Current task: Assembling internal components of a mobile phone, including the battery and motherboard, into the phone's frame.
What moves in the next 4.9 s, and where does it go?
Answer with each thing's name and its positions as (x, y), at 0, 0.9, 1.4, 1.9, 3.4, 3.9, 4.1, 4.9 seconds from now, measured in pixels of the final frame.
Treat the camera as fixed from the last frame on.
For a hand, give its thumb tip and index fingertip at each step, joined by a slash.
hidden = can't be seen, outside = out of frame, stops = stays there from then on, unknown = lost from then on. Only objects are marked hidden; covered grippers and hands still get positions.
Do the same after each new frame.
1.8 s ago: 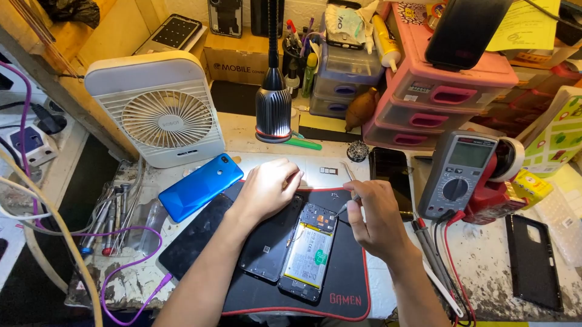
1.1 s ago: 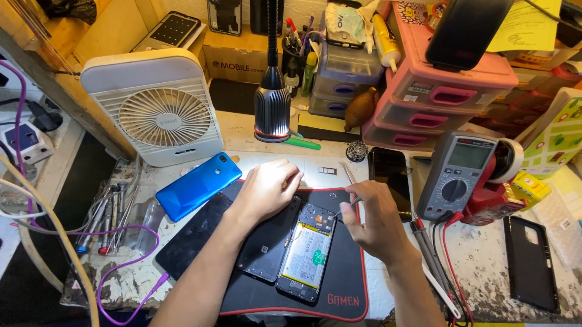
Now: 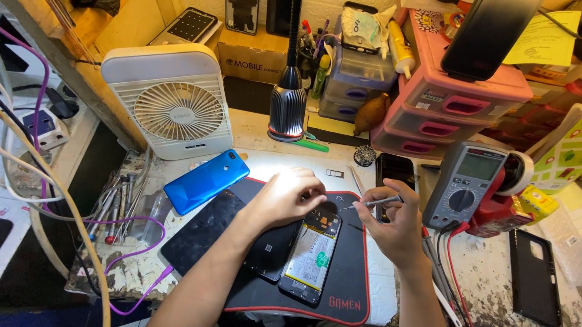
small silver screwdriver: (375, 203) (370, 227) (368, 242) hidden (370, 260) stops
black motherboard cover plate: (324, 221) (324, 221) (324, 221) (318, 216) (328, 201) (332, 201) (331, 199) (336, 197)
left hand: (320, 198)/(318, 196) (337, 196)/(340, 198) (313, 173)/(311, 178) (307, 175)/(305, 174) (307, 172)/(307, 171) (309, 175)/(308, 177) (315, 219)/(310, 222) (319, 281)/(318, 264)
right hand: (360, 207)/(390, 178) (359, 224)/(360, 197) (355, 232)/(358, 217) (333, 234)/(325, 216) (347, 203)/(343, 201) (338, 209)/(333, 200) (339, 207)/(334, 198) (335, 198)/(336, 202)

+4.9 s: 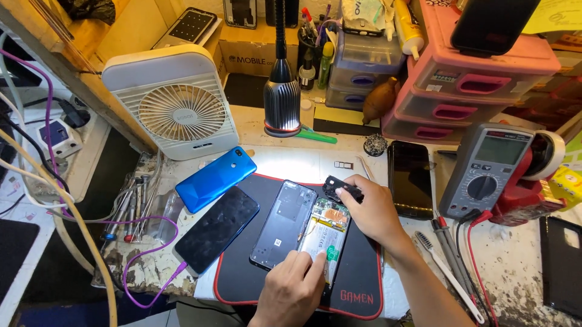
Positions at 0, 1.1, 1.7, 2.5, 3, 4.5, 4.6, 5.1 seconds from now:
black motherboard cover plate: (341, 189) (317, 170) stops
left hand: (326, 275)/(323, 257) (328, 275)/(324, 260) (324, 270)/(321, 260) (323, 269)/(320, 260) (320, 266)/(318, 262) (322, 267)/(319, 261) (322, 267)/(319, 261) (315, 271)/(312, 261)
right hand: (339, 191)/(342, 194) (319, 171)/(320, 160) (327, 220)/(322, 221) (327, 218)/(321, 223) (320, 221)/(321, 220) (324, 218)/(321, 223) (325, 218)/(321, 223) (328, 216)/(327, 219)

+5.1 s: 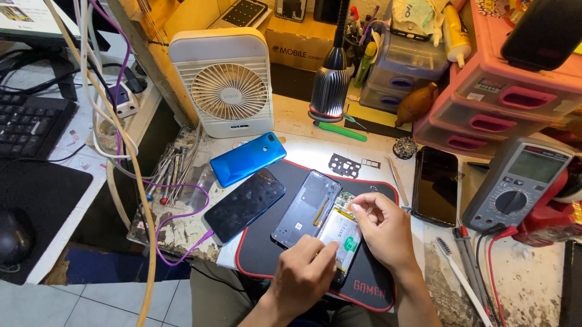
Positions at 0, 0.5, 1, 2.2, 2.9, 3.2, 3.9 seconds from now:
dark phone back housing with orange flex cable: (306, 211) (307, 214) (305, 208) (323, 204) (324, 208) (324, 209) (330, 210)
left hand: (337, 255)/(334, 244) (282, 229)/(279, 222) (271, 220)/(271, 224) (321, 233)/(319, 221) (327, 237)/(321, 223) (323, 233)/(322, 224) (321, 227)/(324, 218)
right hand: (354, 206)/(352, 209) (352, 209)/(350, 211) (353, 207)/(351, 207) (361, 208)/(361, 215) (362, 209)/(360, 214) (363, 210)/(362, 213) (365, 207)/(354, 186)

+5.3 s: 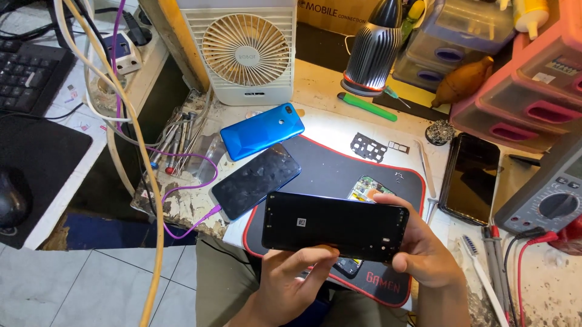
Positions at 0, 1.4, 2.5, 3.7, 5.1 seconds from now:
dark phone back housing with orange flex cable: (335, 226) (312, 220) (332, 114) (349, 121) (352, 121)
left hand: (334, 261)/(333, 253) (328, 245)/(329, 239) (312, 132)/(291, 94) (324, 138)/(326, 134) (330, 140)/(329, 132)
right hand: (399, 262)/(372, 199) (354, 231)/(365, 179) (367, 147)/(395, 118) (358, 150)/(351, 142) (355, 150)/(354, 141)

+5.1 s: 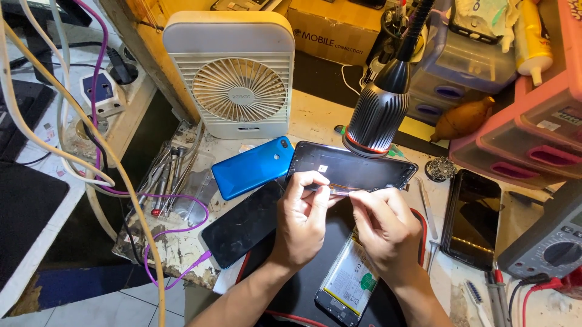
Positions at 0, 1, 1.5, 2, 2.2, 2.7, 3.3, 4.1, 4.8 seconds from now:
right hand: (355, 200)/(354, 192) (348, 203)/(347, 197) (349, 206)/(344, 197) (358, 208)/(358, 199) (359, 207)/(358, 198) (361, 206)/(358, 199) (364, 204)/(361, 198) (360, 207)/(361, 199) (362, 208)/(366, 202)

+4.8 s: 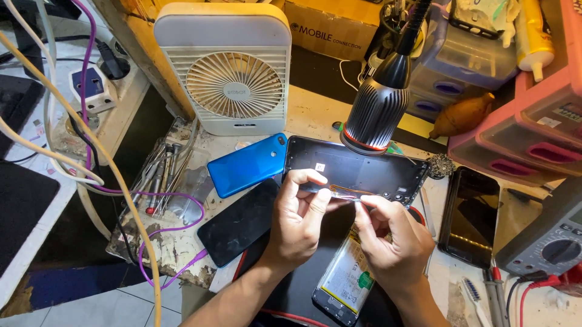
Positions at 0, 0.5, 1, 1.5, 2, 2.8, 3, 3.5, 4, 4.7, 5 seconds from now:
dark phone back housing with orange flex cable: (355, 172) (363, 181) (366, 178) (349, 168) (348, 176) (365, 187) (359, 183) (322, 162) (327, 164) (341, 170) (341, 170)
left hand: (327, 193)/(324, 185) (330, 194)/(322, 182) (334, 194)/(327, 179) (326, 189)/(322, 169) (317, 186)/(293, 141) (308, 175)/(310, 158) (307, 182)/(308, 155) (302, 185)/(294, 163) (304, 174)/(291, 157) (319, 190)/(309, 173) (373, 292)/(344, 228)
right hand: (361, 206)/(365, 200) (355, 230)/(363, 238) (360, 227)/(366, 230) (381, 205)/(388, 212) (402, 201)/(412, 186) (425, 182)/(410, 177) (426, 182)/(421, 174) (413, 185)/(414, 163) (419, 188)/(407, 179) (422, 190)/(411, 189) (421, 194)/(412, 197)

